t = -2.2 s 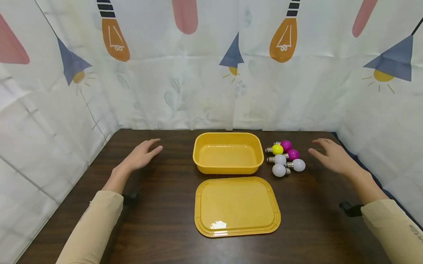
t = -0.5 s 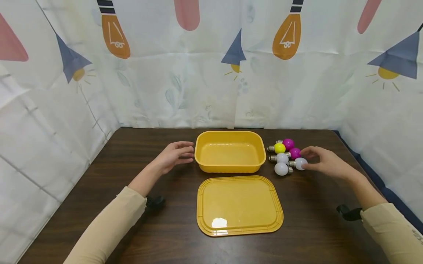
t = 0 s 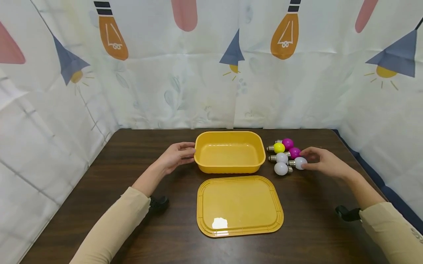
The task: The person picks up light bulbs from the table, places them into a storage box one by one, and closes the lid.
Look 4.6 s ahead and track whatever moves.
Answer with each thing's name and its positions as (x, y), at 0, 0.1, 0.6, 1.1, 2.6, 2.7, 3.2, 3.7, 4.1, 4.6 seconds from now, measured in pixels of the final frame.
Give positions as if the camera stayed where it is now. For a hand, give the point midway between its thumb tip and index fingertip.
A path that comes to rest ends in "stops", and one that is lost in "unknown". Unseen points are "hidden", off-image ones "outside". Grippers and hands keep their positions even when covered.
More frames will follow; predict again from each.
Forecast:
white light bulb: (299, 163) (300, 163) (300, 163) (301, 164) (296, 148) (294, 146) (281, 143) (273, 142) (265, 142) (254, 143)
right hand: (296, 161) (296, 162) (295, 163) (296, 163) (292, 146) (289, 145) (277, 142) (268, 141) (260, 141) (249, 142)

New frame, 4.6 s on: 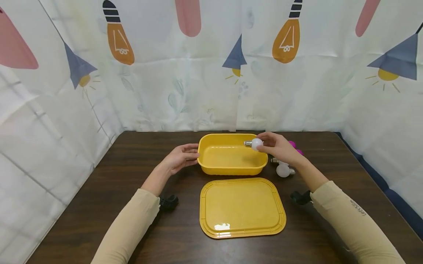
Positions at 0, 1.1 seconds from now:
white light bulb: (256, 144) (226, 148)
right hand: (251, 143) (220, 148)

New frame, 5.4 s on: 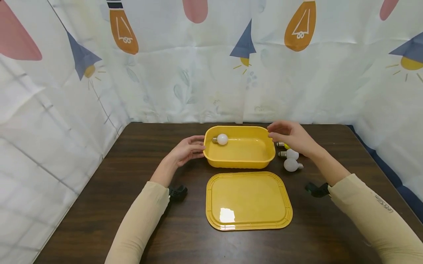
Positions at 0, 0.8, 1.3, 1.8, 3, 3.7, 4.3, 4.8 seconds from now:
magenta light bulb: (306, 149) (306, 149) (306, 149) (306, 149) (305, 150) (309, 148) (312, 141) (305, 135)
right hand: (264, 132) (293, 134) (306, 137) (307, 141) (302, 146) (306, 144) (309, 137) (303, 131)

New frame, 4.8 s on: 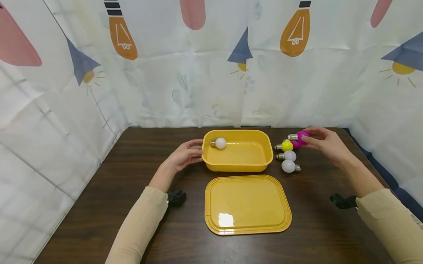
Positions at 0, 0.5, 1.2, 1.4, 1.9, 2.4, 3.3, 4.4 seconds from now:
magenta light bulb: (302, 138) (293, 136) (271, 136) (267, 136) (257, 139) (249, 141) (237, 146) (228, 150)
right hand: (300, 134) (290, 133) (267, 133) (261, 133) (251, 137) (242, 140) (230, 144) (221, 149)

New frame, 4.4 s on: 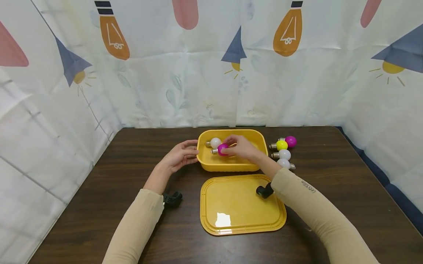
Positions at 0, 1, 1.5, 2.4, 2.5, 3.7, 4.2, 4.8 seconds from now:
right hand: (216, 149) (213, 151) (212, 152) (217, 149) (219, 148) (242, 145) (253, 141) (269, 137)

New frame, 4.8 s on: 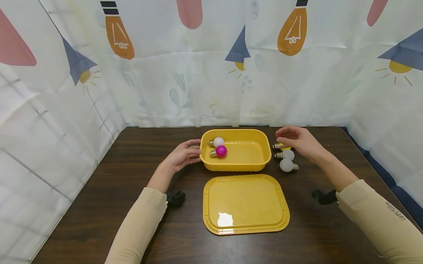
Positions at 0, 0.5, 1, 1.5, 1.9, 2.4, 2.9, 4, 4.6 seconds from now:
magenta light bulb: (294, 141) (294, 141) (294, 141) (294, 141) (294, 141) (293, 141) (293, 140) (294, 135) (290, 132)
right hand: (273, 137) (285, 136) (293, 134) (296, 135) (297, 135) (291, 136) (290, 137) (292, 130) (287, 127)

